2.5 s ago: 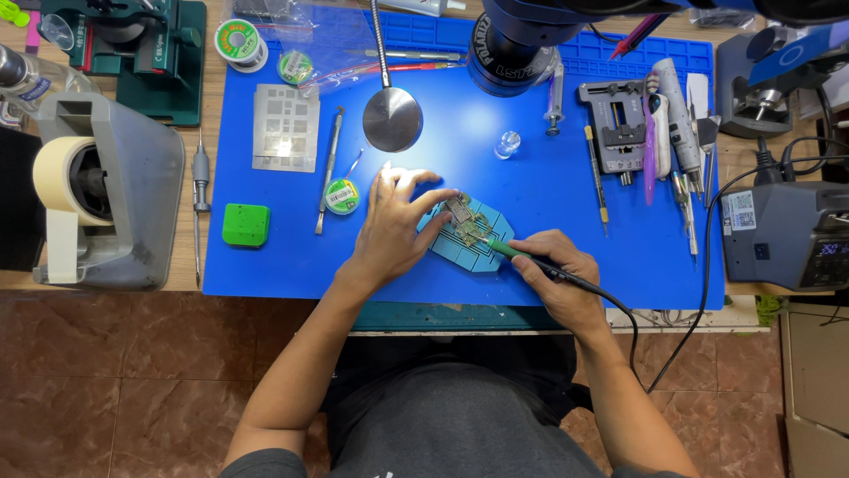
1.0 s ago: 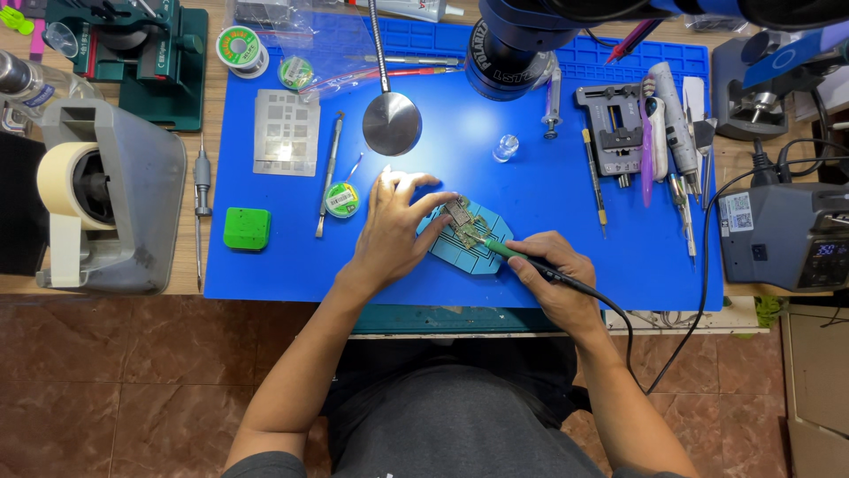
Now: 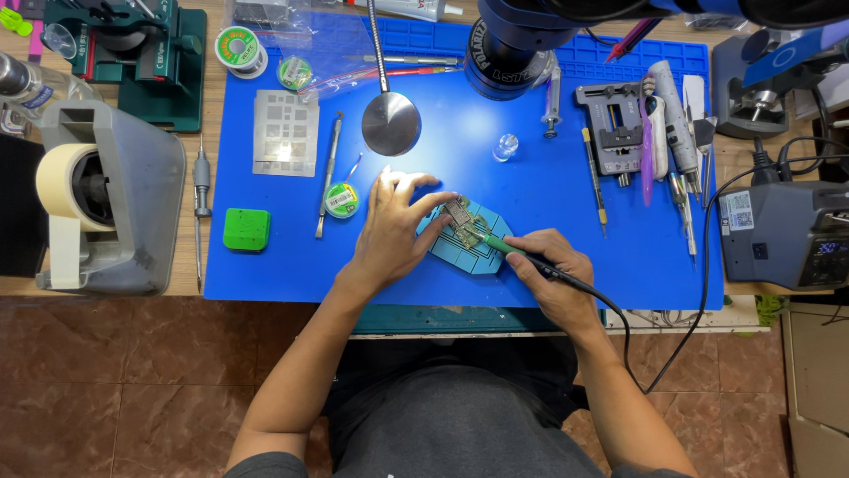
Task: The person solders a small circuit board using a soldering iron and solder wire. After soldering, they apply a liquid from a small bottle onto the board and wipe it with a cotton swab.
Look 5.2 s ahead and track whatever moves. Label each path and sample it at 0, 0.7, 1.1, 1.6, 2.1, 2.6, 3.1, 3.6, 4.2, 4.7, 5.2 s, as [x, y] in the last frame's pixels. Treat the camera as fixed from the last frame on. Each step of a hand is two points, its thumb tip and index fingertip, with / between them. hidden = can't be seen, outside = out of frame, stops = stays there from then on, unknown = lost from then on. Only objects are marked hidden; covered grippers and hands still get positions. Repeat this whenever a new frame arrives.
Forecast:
green and black soldering iron: [532, 262] [531, 262] [532, 262] [532, 262] [548, 263] [553, 383] [584, 381] [572, 380] [559, 283] [538, 281] [531, 287]
small circuit board: [466, 223] [465, 223] [465, 223] [466, 223] [467, 223] [469, 224] [469, 229] [467, 223] [461, 240] stops
left hand: [449, 216]/[454, 196] [450, 216]/[453, 197] [449, 215]/[454, 194] [449, 215]/[454, 194] [449, 216]/[454, 195] [449, 218]/[453, 199] [445, 229]/[466, 203] [463, 233]/[469, 199] [462, 257]/[448, 229] [454, 258]/[454, 224] [453, 256]/[456, 212]
right hand: [509, 254]/[510, 240] [508, 254]/[507, 239] [509, 253]/[509, 239] [510, 253]/[511, 238] [527, 255]/[524, 239] [532, 373]/[527, 356] [569, 366]/[559, 347] [551, 372]/[542, 350] [527, 270]/[525, 251] [513, 271]/[516, 258] [516, 278]/[513, 262]

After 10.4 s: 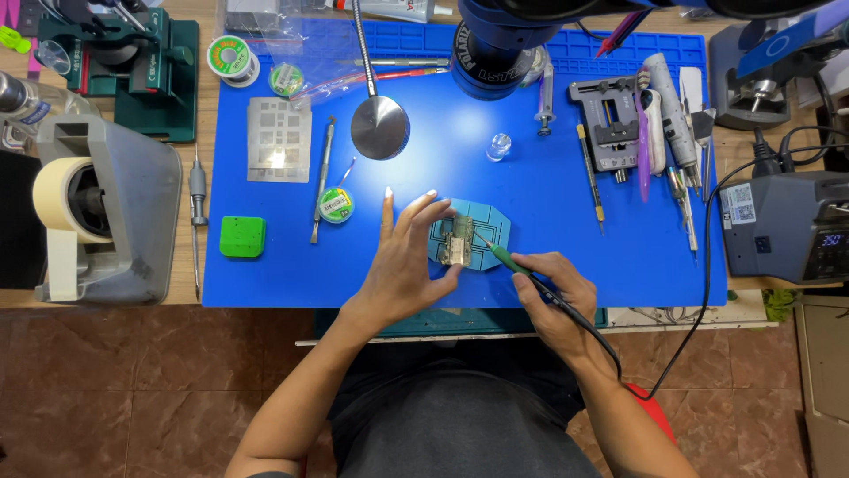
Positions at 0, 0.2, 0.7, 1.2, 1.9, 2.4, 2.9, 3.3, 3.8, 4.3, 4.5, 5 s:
green and black soldering iron: [535, 280] [527, 278] [512, 274] [513, 276] [517, 275] [518, 276] [522, 274] [513, 275] [517, 277] [533, 274] [550, 268] [556, 268]
right hand: [520, 272]/[517, 255] [510, 268]/[508, 253] [499, 268]/[496, 252] [500, 266]/[497, 250] [501, 266]/[499, 250] [501, 266]/[500, 250] [505, 264]/[504, 249] [500, 266]/[497, 251] [501, 267]/[498, 251] [517, 263]/[516, 247] [542, 258]/[538, 242] [544, 257]/[539, 243]

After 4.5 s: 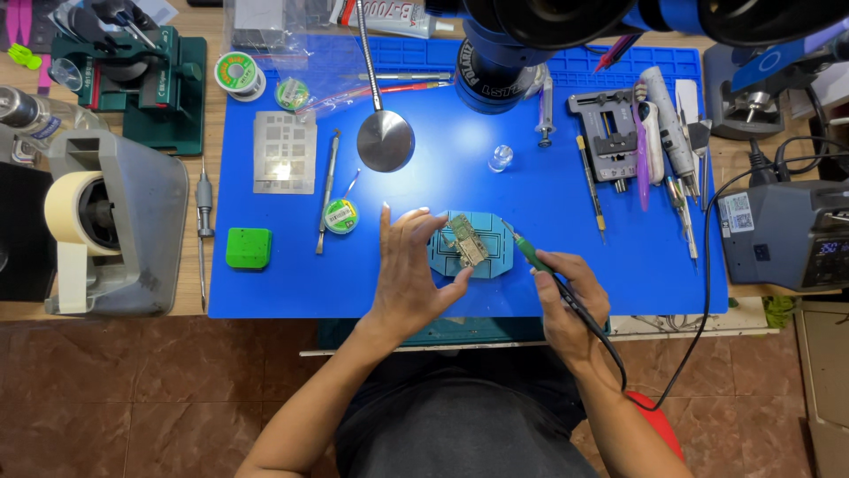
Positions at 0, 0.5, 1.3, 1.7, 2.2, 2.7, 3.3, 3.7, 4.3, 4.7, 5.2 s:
green and black soldering iron: [553, 278] [559, 278] [516, 283] [515, 280] [515, 280] [514, 285] [509, 287] [509, 286] [510, 287] [516, 286] [532, 286]
left hand: [467, 267]/[444, 214] [451, 262]/[453, 199] [454, 261]/[435, 236] stops
right hand: [545, 268]/[542, 252] [548, 267]/[542, 253] [502, 273]/[498, 259] [502, 271]/[498, 257] [501, 272]/[495, 258] [499, 277]/[498, 262] [498, 280]/[495, 262] [497, 281]/[494, 264] [498, 282]/[496, 264] [503, 278]/[502, 261] [518, 276]/[517, 261]

